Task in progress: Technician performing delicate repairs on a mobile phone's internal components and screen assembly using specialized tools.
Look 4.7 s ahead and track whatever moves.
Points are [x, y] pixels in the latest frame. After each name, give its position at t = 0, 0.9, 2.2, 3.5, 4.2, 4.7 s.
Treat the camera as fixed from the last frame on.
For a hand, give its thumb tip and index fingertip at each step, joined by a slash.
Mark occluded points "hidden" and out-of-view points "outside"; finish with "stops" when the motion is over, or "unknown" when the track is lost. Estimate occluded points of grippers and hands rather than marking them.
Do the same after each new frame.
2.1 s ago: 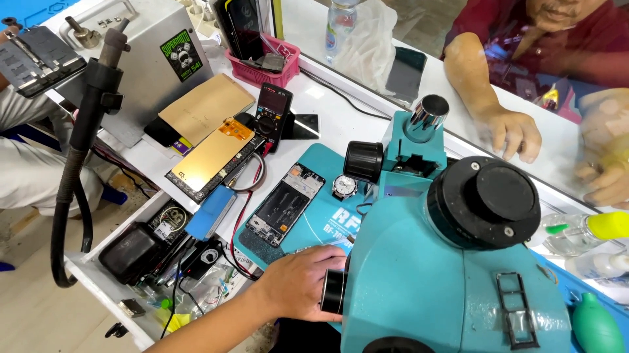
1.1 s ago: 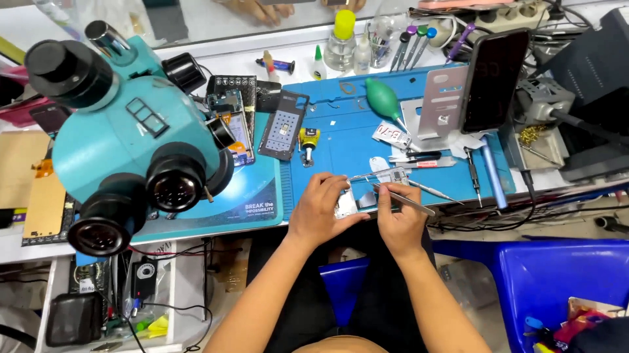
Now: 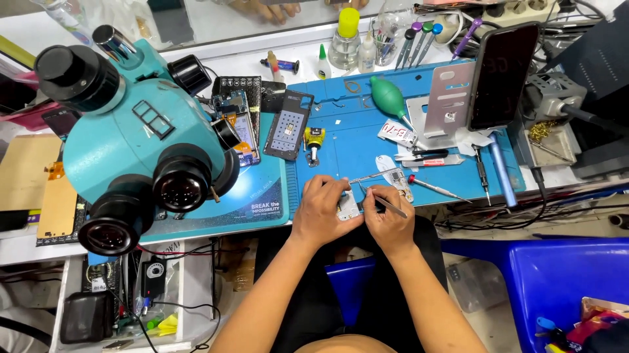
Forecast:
metal tweezers: [385, 203] [382, 221] [391, 208] [393, 189] [389, 186] [383, 182]
right hand: [368, 188]/[373, 194] [366, 202]/[370, 210] [373, 194]/[379, 199] [374, 183]/[382, 188] [371, 182]/[379, 187] [365, 183]/[371, 186]

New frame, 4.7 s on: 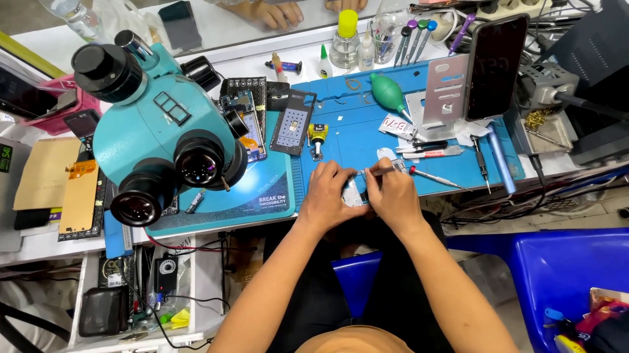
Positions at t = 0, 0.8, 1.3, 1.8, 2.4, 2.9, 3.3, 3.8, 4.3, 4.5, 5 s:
metal tweezers: [383, 171] [385, 194] [384, 190] [381, 198] [382, 196] [379, 201] [379, 204] [382, 203] [389, 188] [389, 185] [408, 184]
left hand: [371, 209]/[353, 176] [373, 207]/[354, 174] [373, 208]/[353, 174] [373, 209]/[354, 174] [374, 208]/[353, 174] [373, 209]/[354, 174] [374, 207]/[354, 173] [374, 208]/[354, 173] [373, 207]/[353, 173] [372, 207]/[353, 173] [373, 207]/[350, 160]
right hand: [366, 172]/[372, 175] [368, 183]/[375, 189] [367, 181]/[373, 186] [367, 184]/[372, 191] [369, 182]/[374, 189] [367, 185]/[371, 193] [368, 187]/[371, 194] [370, 185]/[375, 193] [370, 177]/[378, 183] [371, 175]/[378, 181] [386, 174]/[393, 180]

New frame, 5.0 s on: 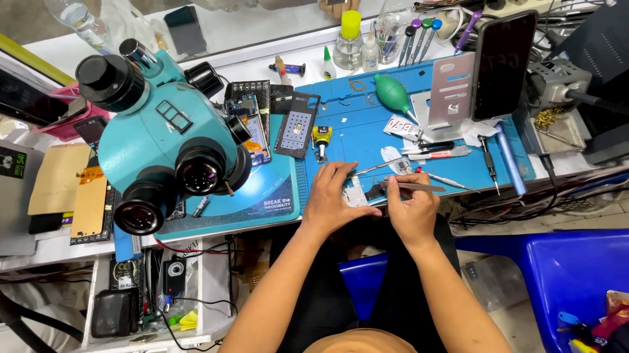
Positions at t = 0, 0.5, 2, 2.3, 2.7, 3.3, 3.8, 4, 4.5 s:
metal tweezers: [415, 186] [404, 213] [382, 191] [383, 191] [397, 183] [453, 154] [469, 169] stops
blue rotary grinding pen: [510, 161] [510, 161] [510, 161] [510, 161] [510, 161] [510, 161] [515, 151] [514, 151] [538, 195]
tiny phone component: hidden [352, 177] [346, 181] [347, 181] [333, 179] [319, 173] [317, 173] [318, 173] [314, 168]
left hand: [379, 211]/[356, 163] [345, 175]/[352, 176] [342, 181]/[345, 184] [343, 183]/[347, 185] [332, 179]/[333, 179] [315, 171]/[318, 171] [314, 174]/[319, 174] [314, 174]/[319, 175] [310, 168]/[315, 169]
right hand: [392, 177]/[400, 183] [371, 195]/[381, 199] [347, 184]/[347, 179] [350, 184]/[348, 181] [399, 189]/[393, 172] [469, 160]/[465, 156] [513, 162]/[516, 163] [515, 163]/[517, 158] [543, 196]/[535, 192]

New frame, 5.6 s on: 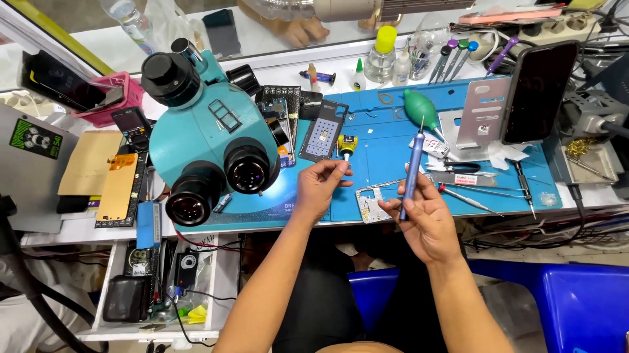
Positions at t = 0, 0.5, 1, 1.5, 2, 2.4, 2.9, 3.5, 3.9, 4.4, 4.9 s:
blue rotary grinding pen: [413, 175] [392, 150] [388, 140] [394, 137] [380, 169] [377, 204] [379, 199] [374, 195] stops
right hand: [406, 202]/[408, 171] [362, 168]/[378, 169] [356, 162]/[374, 160] [358, 160]/[377, 157] [374, 183]/[374, 166] [367, 186]/[361, 167] [362, 188]/[348, 170] [360, 187]/[349, 168] [362, 188]/[351, 169] stops

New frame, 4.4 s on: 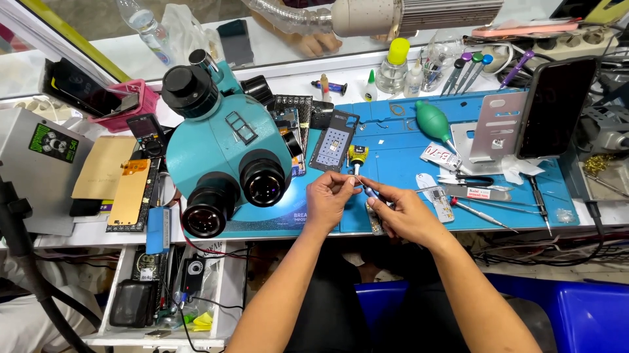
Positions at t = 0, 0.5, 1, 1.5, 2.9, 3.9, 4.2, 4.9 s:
blue rotary grinding pen: [387, 209] [387, 210] [390, 214] [390, 214] [401, 214] [425, 208] [407, 209] [404, 206]
right hand: [374, 201]/[363, 183] [374, 201]/[363, 182] [373, 201]/[362, 182] [374, 202]/[362, 183] [385, 193]/[377, 170] [393, 188]/[392, 174] [378, 190]/[380, 184] [377, 185]/[378, 182]

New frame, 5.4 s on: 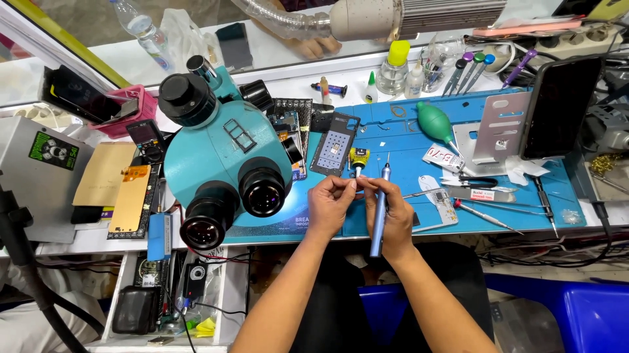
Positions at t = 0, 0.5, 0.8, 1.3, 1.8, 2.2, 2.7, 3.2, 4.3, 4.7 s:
blue rotary grinding pen: [379, 212] [397, 200] [394, 200] [404, 207] [398, 212] stops
left hand: [358, 182]/[357, 183] [360, 180]/[367, 182] [364, 185]/[365, 183] [349, 182]/[349, 185] [344, 182]/[344, 186] stops
right hand: [366, 187]/[368, 182] [370, 181]/[389, 168] [367, 184]/[383, 171] [384, 187]/[381, 167] [374, 191]/[371, 191] stops

